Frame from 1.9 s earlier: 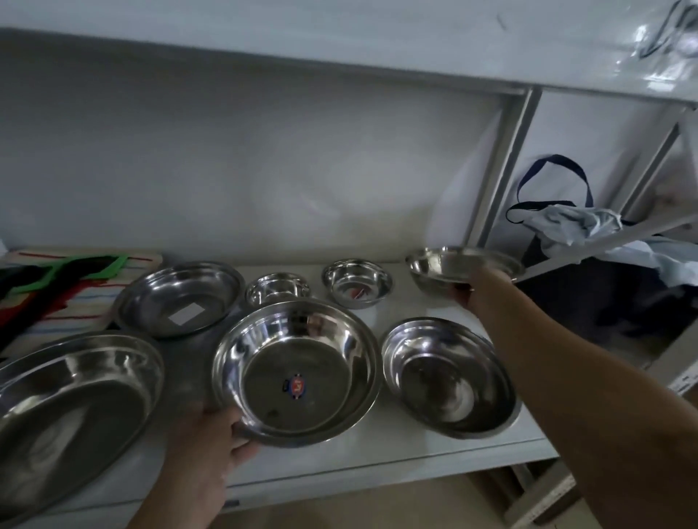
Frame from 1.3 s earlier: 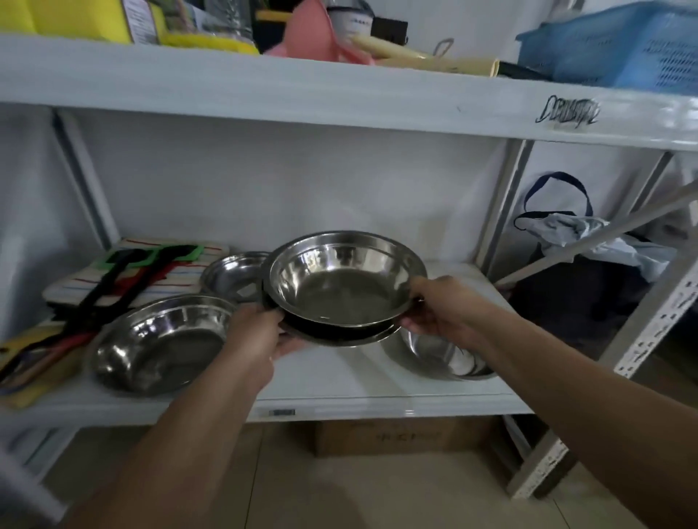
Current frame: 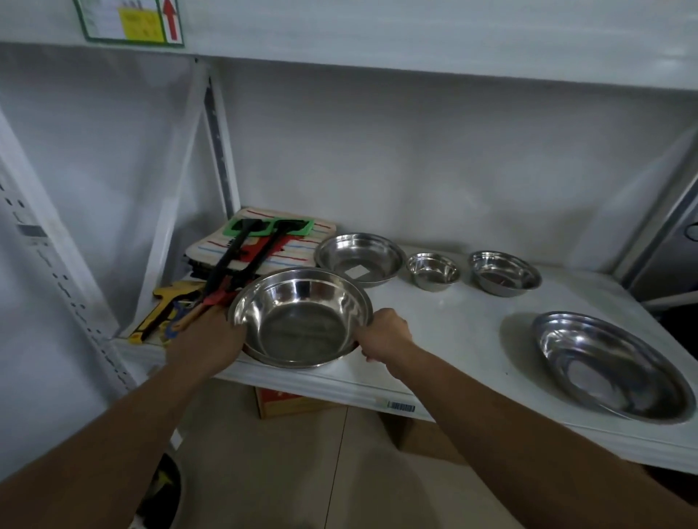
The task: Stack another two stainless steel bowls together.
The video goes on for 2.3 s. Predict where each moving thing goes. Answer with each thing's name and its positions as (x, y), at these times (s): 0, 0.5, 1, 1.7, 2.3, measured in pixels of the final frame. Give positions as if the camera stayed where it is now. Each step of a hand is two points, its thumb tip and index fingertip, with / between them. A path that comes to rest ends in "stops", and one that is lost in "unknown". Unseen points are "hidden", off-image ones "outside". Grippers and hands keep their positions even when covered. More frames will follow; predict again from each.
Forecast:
medium steel bowl with white label: (359, 259) (359, 259) (364, 258) (484, 226) (565, 317)
plain medium steel bowl: (611, 366) (611, 366) (611, 366) (615, 364) (546, 368)
left hand: (244, 311)/(243, 321) (403, 282)/(406, 285) (382, 265)/(381, 276) (464, 256)/(479, 265) (496, 313)/(500, 326)
right hand: (355, 327)/(359, 336) (439, 323)/(437, 325) (504, 360)/(502, 360) (604, 396)/(594, 394) (623, 390)/(605, 393)

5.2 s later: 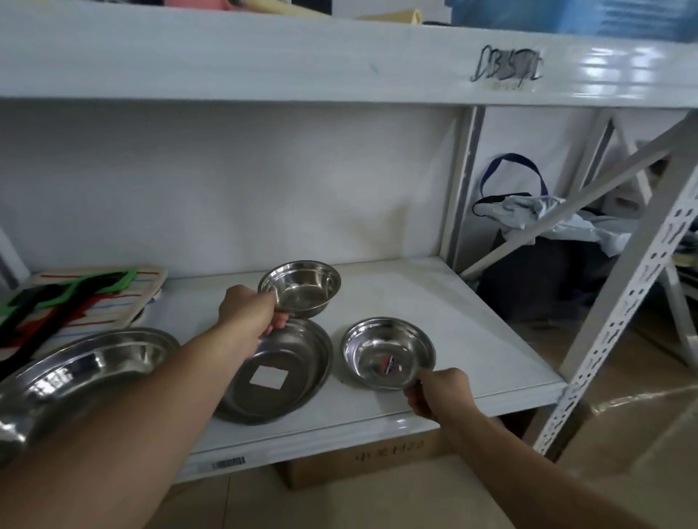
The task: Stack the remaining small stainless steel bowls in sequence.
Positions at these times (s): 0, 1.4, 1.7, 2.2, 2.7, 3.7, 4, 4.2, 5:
large steel bowl: (71, 382) (71, 382) (71, 382) (71, 382) (71, 382) (71, 382) (113, 394) (200, 368) (267, 365)
medium steel bowl with white label: (275, 371) (275, 371) (275, 371) (266, 368) (168, 300) (74, 401) (105, 394) (195, 368) (268, 366)
smallest steel bowl: (299, 289) (483, 337) stops
left hand: (272, 302)/(279, 311) (398, 378)/(403, 387) (247, 356)/(257, 367) (203, 334)/(214, 338) (98, 287)/(91, 292) outside (23, 414)/(18, 415) (121, 381)/(120, 380) (253, 329)/(252, 320)
right hand: (421, 383)/(413, 394) (453, 401)/(442, 406) (374, 391)/(365, 396) (318, 393)/(311, 406) (247, 307)/(237, 325) (164, 364)/(177, 366) (191, 376)/(193, 378) (270, 355)/(276, 357) (364, 335)/(369, 346)

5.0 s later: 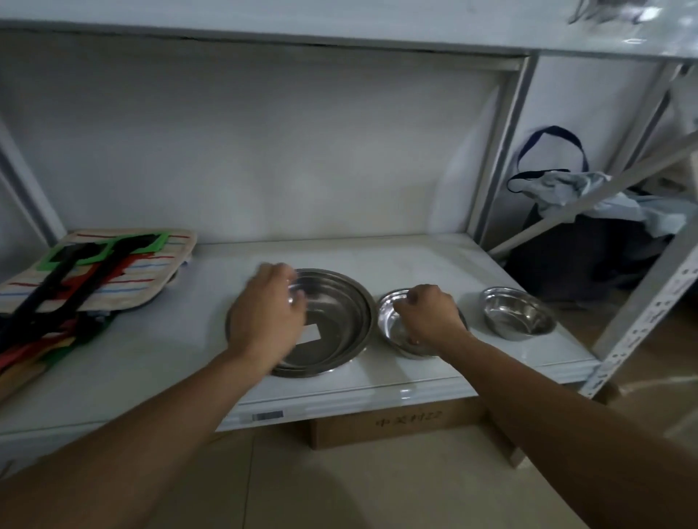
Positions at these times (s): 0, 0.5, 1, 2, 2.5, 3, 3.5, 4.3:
small steel bowl with red sticker: (406, 324) (423, 322) (439, 286) (304, 322) (299, 320) (305, 323) stops
smallest steel bowl: (517, 313) (514, 313) (517, 309) (330, 277) (303, 321) stops
left hand: (296, 289)/(293, 281) (422, 344)/(424, 358) (425, 312)/(429, 317) (259, 326)/(257, 331) (242, 293)/(228, 305) (285, 321)/(257, 310) (280, 324)/(249, 309) (280, 299)/(245, 298)
right hand: (401, 302)/(405, 314) (534, 333)/(539, 342) (534, 337)/(546, 338) (368, 296)/(367, 299) (345, 309)/(343, 305) (336, 316)/(355, 306) (337, 317)/(354, 301) (333, 297)/(362, 295)

